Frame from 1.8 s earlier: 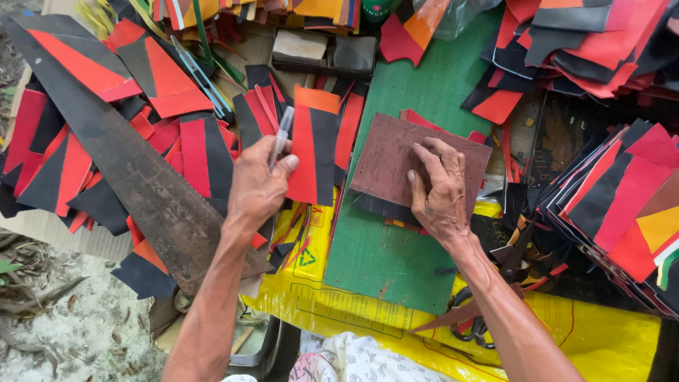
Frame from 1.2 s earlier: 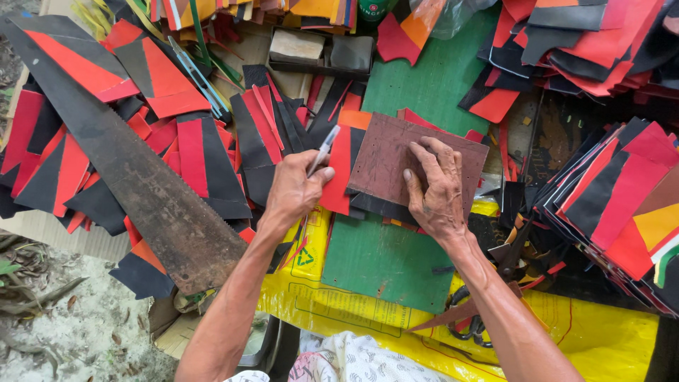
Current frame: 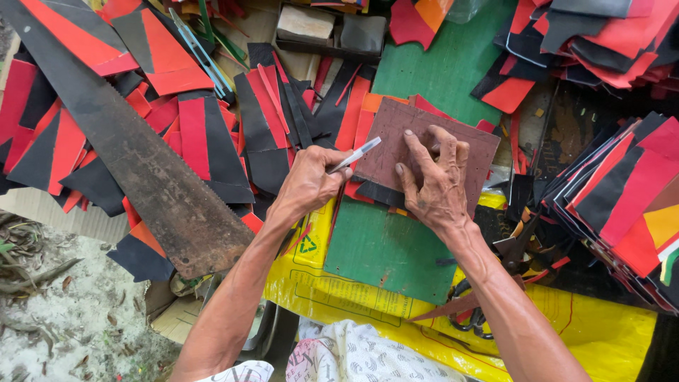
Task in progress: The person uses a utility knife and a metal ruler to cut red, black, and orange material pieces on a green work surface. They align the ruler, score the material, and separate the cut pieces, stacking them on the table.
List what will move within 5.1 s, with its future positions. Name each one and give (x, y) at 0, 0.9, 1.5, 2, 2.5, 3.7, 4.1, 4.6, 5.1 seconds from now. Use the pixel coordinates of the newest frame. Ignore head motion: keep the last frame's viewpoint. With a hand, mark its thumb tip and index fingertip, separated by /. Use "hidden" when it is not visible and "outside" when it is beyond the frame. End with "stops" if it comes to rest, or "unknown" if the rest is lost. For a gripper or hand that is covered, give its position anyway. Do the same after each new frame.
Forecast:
clear white pen: (354, 155) (103, 155) (122, 153) (138, 152) (29, 107) (148, 220) (27, 104) (176, 198) (29, 82)
rusty saw blade: (129, 151) (129, 151) (145, 187) (186, 174) (226, 144) stops
red and black piece with orange end band: (366, 138) (310, 140) stops
black piece with orange wedge: (143, 251) (143, 251) (143, 251) (143, 251) (143, 251) (156, 262) (155, 135) (215, 167) (152, 183)
left hand: (345, 169)/(354, 163) (146, 163)/(88, 160) (128, 180)/(107, 185) (158, 169)/(147, 174) (45, 136)/(29, 135) (150, 245)/(147, 229) (102, 137)/(87, 130) (204, 219)/(194, 203) (100, 98)/(97, 87)
right hand: (402, 169)/(408, 135) (396, 172)/(401, 139) (396, 169)/(399, 138) (394, 170)/(398, 138) (395, 178)/(399, 144) (390, 174)/(394, 144) (386, 177)/(390, 144) (386, 179)/(391, 146) (386, 182)/(392, 150)

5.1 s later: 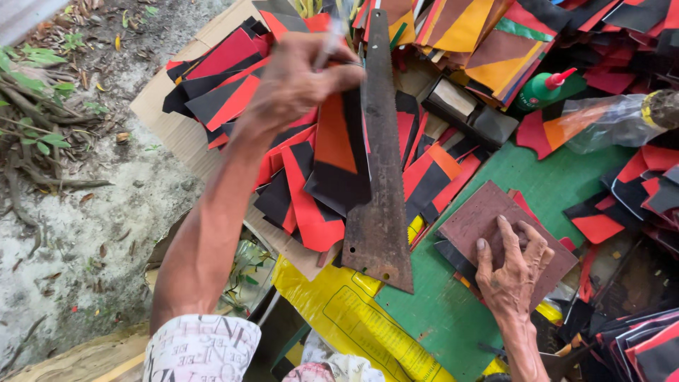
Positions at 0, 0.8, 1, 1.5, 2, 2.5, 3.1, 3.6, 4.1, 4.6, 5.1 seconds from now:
clear white pen: (329, 45) (368, 174) (385, 154) (451, 206) (449, 206) (441, 209) (466, 229) (437, 216) (390, 179) (397, 185) (430, 220)
black piece with orange wedge: (339, 149) (409, 182) (467, 174) (502, 225) (499, 224) (496, 222) (499, 223) (481, 222) (433, 184) (448, 186) (487, 231)
left hand: (364, 77)/(357, 69) (369, 195)/(355, 176) (400, 184)/(393, 171) (448, 228)/(444, 221) (445, 225)/(442, 215) (438, 228)/(432, 219) (471, 244)/(458, 244) (430, 235)/(427, 229) (397, 204)/(397, 192) (409, 214)/(409, 205) (428, 239)/(428, 230)
right hand: (480, 245)/(500, 221) (487, 247)/(509, 221) (488, 249)/(510, 223) (489, 249)/(508, 224) (496, 247)/(506, 222) (473, 250)/(500, 222) (473, 253)/(497, 224) (473, 254)/(497, 225) (476, 250)/(493, 225) (484, 247)/(499, 221) (492, 251)/(502, 225)

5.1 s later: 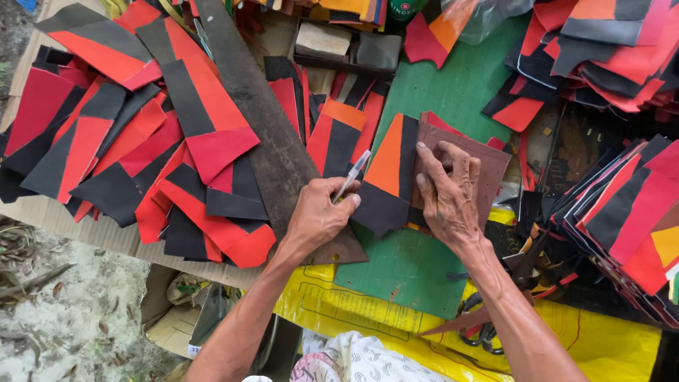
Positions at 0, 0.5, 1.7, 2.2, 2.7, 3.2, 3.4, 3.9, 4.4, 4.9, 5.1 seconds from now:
clear white pen: (351, 175) (353, 170) (353, 164) (356, 165) (348, 174) (426, 236) (393, 222) (365, 205) (375, 210) (371, 208) (364, 201)
black piece with orange wedge: (389, 175) (389, 169) (388, 166) (388, 167) (387, 168) (403, 166) (392, 165) (384, 171) stops
left hand: (355, 196)/(355, 184) (354, 189)/(354, 179) (359, 180)/(354, 171) (358, 182)/(356, 173) (360, 188)/(357, 174) (396, 240)/(398, 209) (375, 226)/(372, 197) (353, 221)/(352, 196) (352, 226)/(355, 196) (356, 222)/(356, 195) (354, 216)/(355, 192)
right hand: (423, 177)/(421, 148) (413, 182)/(418, 146) (414, 180)/(417, 146) (406, 184)/(416, 145) (405, 188)/(413, 146) (410, 194)/(412, 151) (407, 193)/(412, 151) (403, 191)/(410, 151) stops

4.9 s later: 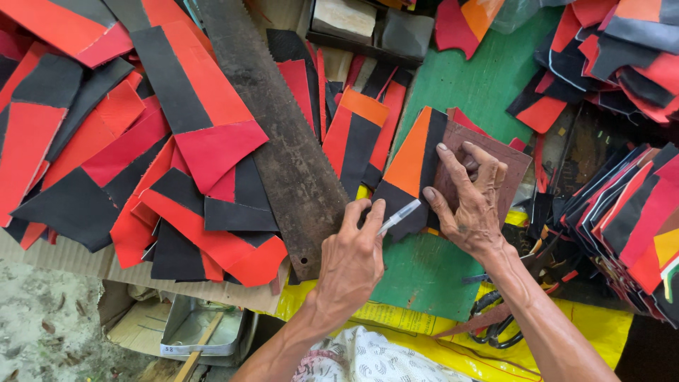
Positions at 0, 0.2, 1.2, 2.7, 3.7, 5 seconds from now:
clear white pen: (398, 216) (390, 209) (378, 224) (386, 240) (385, 190) (388, 186)
left hand: (380, 232)/(380, 201) (379, 225)/(380, 198) (391, 230)/(389, 218) (400, 242)/(396, 235) (388, 214)/(380, 202) (391, 205)/(392, 178)
right hand: (426, 192)/(440, 149) (428, 189)/(439, 149) (427, 190)/(440, 150) (425, 189)/(439, 148) (427, 191)/(440, 148) (424, 215)/(450, 123)

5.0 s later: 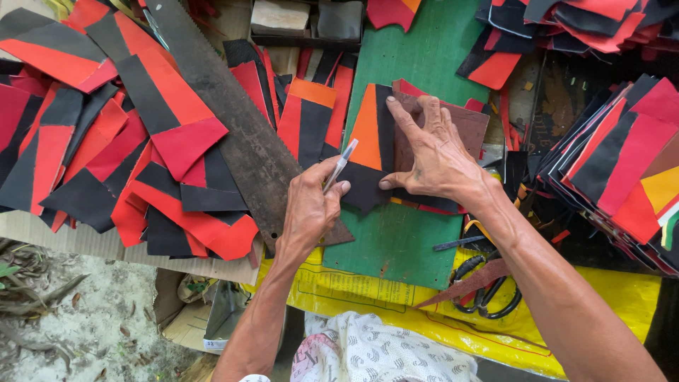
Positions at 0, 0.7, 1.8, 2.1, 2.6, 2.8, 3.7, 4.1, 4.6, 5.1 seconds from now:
left hand: (344, 182)/(342, 158) (343, 182)/(340, 155) (342, 181)/(342, 156) (343, 180)/(342, 155) (344, 182)/(333, 179) (348, 181)/(334, 182) (344, 183)/(332, 181) (338, 179)/(330, 181) (348, 182)/(334, 177) (351, 182)/(337, 175)
right hand: (383, 191)/(391, 100) (383, 188)/(389, 99) (387, 186)/(393, 102) (387, 187)/(392, 101) (387, 184)/(391, 100) (386, 185)/(395, 100) (389, 186)/(393, 102) (388, 187)/(392, 104) (393, 181)/(390, 103) (400, 159)/(395, 102)

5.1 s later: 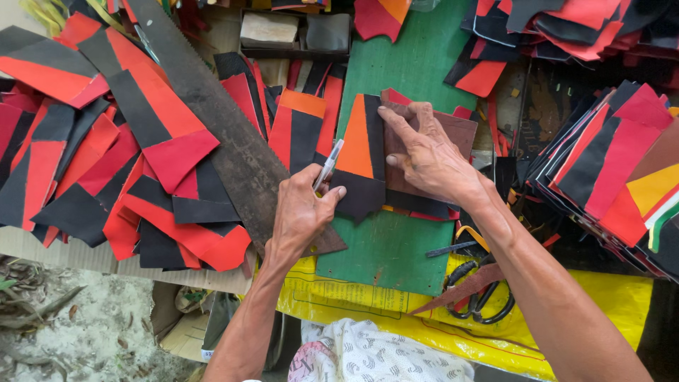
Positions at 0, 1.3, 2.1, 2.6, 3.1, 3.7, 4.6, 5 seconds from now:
clear white pen: (328, 166) (327, 162) (321, 176) (320, 176) (310, 177) (275, 143) (340, 199) (350, 203)
left hand: (342, 189)/(328, 183) (347, 185)/(336, 171) (331, 201)/(324, 190) (330, 200)/(324, 188) (325, 200)/(320, 184) (288, 170)/(300, 174) (330, 222)/(320, 197) (330, 223)/(324, 199)
right hand: (390, 165)/(383, 109) (378, 181)/(383, 108) (380, 191)/(387, 107) (381, 208)/(385, 107) (377, 211)/(380, 107) stops

